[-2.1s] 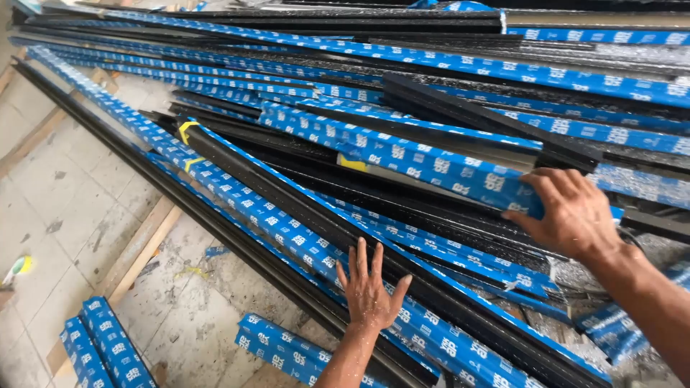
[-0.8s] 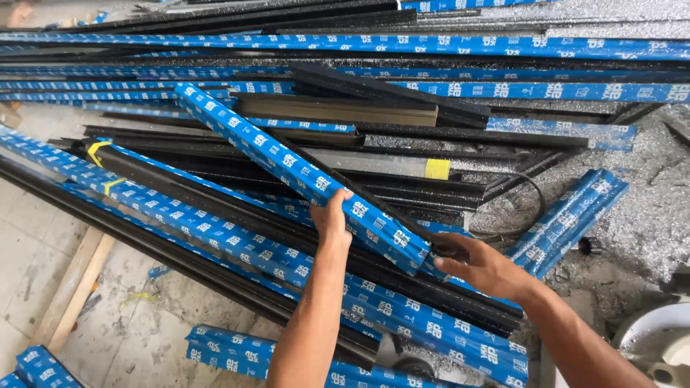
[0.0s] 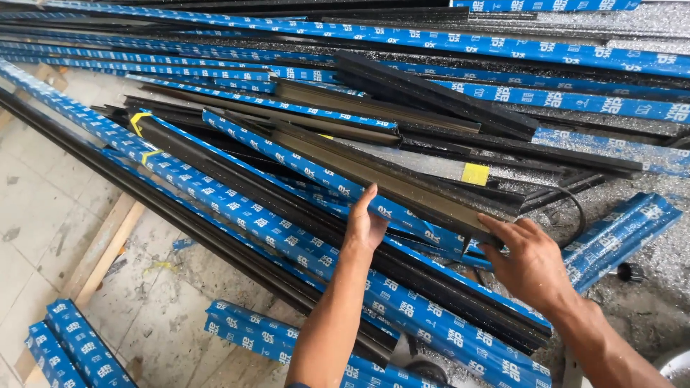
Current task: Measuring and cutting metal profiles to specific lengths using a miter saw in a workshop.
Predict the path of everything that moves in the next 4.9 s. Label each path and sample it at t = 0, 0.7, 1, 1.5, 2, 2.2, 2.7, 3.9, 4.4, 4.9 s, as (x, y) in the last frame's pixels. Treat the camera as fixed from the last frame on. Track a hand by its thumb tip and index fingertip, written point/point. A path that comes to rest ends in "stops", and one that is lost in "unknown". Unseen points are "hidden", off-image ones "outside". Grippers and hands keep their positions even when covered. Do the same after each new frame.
blue-wrapped aluminium profile: (334, 185) (345, 190) (343, 198) (253, 146) (134, 190) (153, 232) (133, 287) outside outside outside
bronze aluminium channel profile: (388, 181) (395, 199) (393, 201) (435, 187) (475, 173) (420, 156) (402, 154) stops
blue-wrapped aluminium profile: (356, 369) (356, 369) (356, 369) (356, 369) (356, 369) (356, 369) (356, 369) outside outside outside
left hand: (376, 188)/(378, 190) (385, 199)/(391, 196) (380, 200)/(385, 196) (301, 146)/(310, 148) (197, 187)/(208, 183) (214, 230)/(216, 227) (213, 319)/(193, 329) outside outside outside
right hand: (484, 248)/(483, 214) (473, 236)/(479, 212) (479, 236)/(490, 244) unknown

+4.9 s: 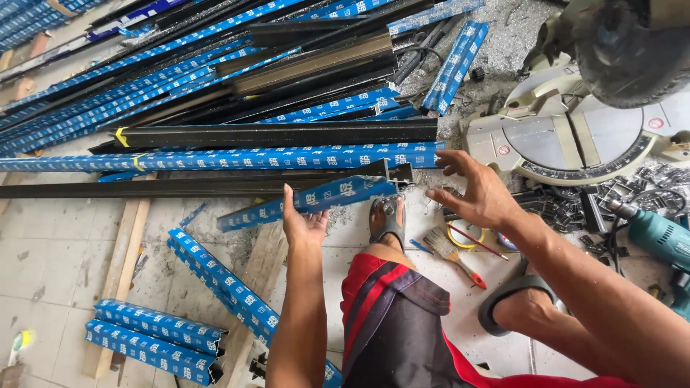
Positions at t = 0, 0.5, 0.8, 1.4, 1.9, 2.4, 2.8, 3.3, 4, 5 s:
blue-wrapped aluminium profile: (318, 198) (312, 208) (344, 211) (380, 207) (382, 206) (371, 211) (394, 195) (348, 205) (414, 172) (379, 193)
left hand: (282, 183)/(299, 203) (325, 188)/(320, 186) (289, 203)/(306, 193) (350, 231)/(332, 190) (352, 227)/(340, 185) (324, 198)/(324, 187) (335, 193)/(327, 209) (379, 191)/(368, 182) (420, 221)/(390, 198) (329, 193)/(335, 214)
right hand: (429, 196)/(436, 151) (458, 193)/(464, 160) (510, 220)/(507, 179) (540, 219)/(552, 184) (539, 218)/(554, 185) (552, 212)/(528, 195) (559, 208)/(567, 173) (575, 174)/(578, 190) (546, 195)/(556, 194) (429, 174)/(424, 133)

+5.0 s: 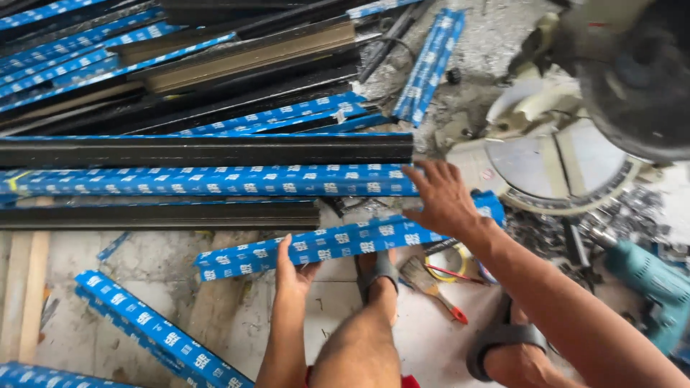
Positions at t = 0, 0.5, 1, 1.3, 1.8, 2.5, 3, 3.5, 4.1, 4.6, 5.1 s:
blue-wrapped aluminium profile: (350, 239) (341, 235) (341, 242) (341, 242) (350, 242) (415, 192) (410, 202) (408, 212) stops
long blue-wrapped profile with yellow tape: (129, 182) (129, 182) (129, 182) (121, 153) (223, 180) stops
Makita miter saw: (593, 119) (593, 119) (593, 119) (593, 119) (593, 119) (593, 119) (619, 117) (646, 115) (644, 128) (627, 139) (624, 142)
left hand: (288, 233)/(295, 250) (259, 238)/(223, 270) (284, 199)/(247, 204) (270, 183)/(249, 192) (299, 179)/(259, 182) (447, 202)/(469, 162) (452, 208)/(474, 165) (450, 216)/(469, 176) (477, 215)/(475, 174) stops
right hand: (407, 213)/(402, 167) (393, 176)/(384, 137) (387, 146)/(389, 107) (397, 174)/(398, 139) (425, 241)/(406, 214) (661, 107)/(687, 72) unknown

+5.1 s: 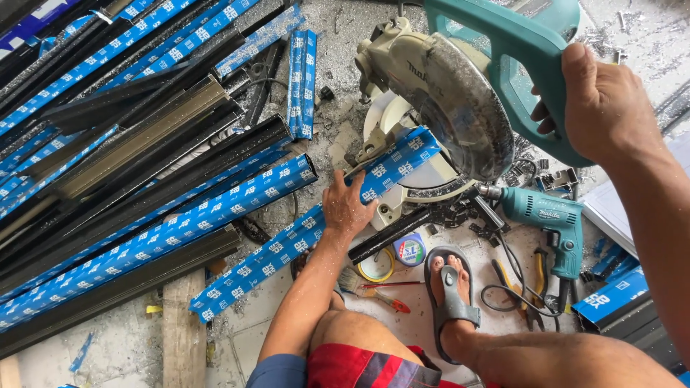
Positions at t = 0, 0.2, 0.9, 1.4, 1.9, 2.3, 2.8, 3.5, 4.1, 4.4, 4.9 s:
right hand: (575, 48)/(539, 108) (571, 37)/(543, 102) (570, 55)/(541, 115) (569, 60)/(538, 118) (571, 65)/(539, 123) (571, 78)/(541, 126) (570, 89)/(542, 129) (571, 90)/(542, 132) (574, 97)/(539, 141) (573, 106)/(542, 137) (573, 115)/(538, 145)

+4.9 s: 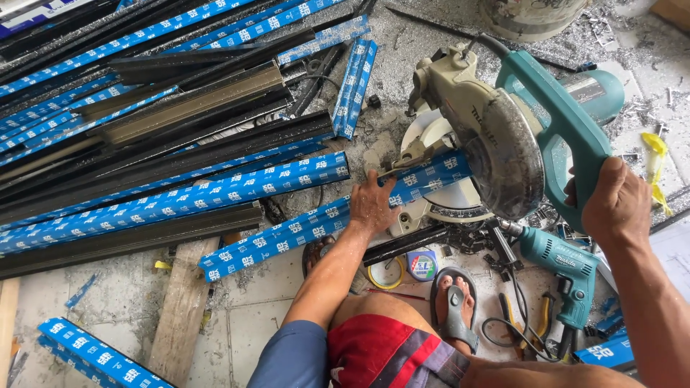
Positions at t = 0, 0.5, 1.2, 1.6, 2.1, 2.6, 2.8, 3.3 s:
blue-wrapped aluminium profile: (336, 214) (336, 214) (336, 215) (334, 215) (329, 223) (195, 208) (92, 252) (272, 249)
Makita miter saw: (501, 140) (499, 139) (499, 144) (498, 141) (480, 135) (460, 129) stops
left hand: (399, 210)/(394, 180) (399, 210)/(394, 181) (399, 210)/(394, 182) (399, 210)/(394, 183) (392, 218)/(387, 186) (208, 190)/(165, 161) outside (180, 249)/(178, 279)
right hand: (616, 163)/(572, 187) (613, 173)/(568, 193) (608, 182)/(561, 200) (604, 181)/(560, 206) unknown

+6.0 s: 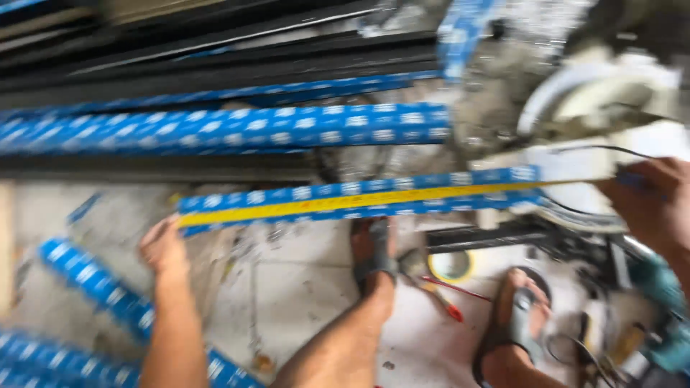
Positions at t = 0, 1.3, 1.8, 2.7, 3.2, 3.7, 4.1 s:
blue tape measure: (636, 180) (576, 201) (584, 202) (588, 206) stops
red pencil: (458, 289) (458, 289) (458, 289) (454, 286) (522, 256) (521, 245) (523, 241)
left hand: (174, 215)/(171, 215) (459, 198)/(441, 196) stops
right hand: (591, 184)/(614, 184) (547, 199)/(566, 186) (553, 201)/(574, 189) (480, 295)/(474, 282) (486, 256)/(495, 254) (482, 215)/(484, 210) (484, 238)/(480, 248)

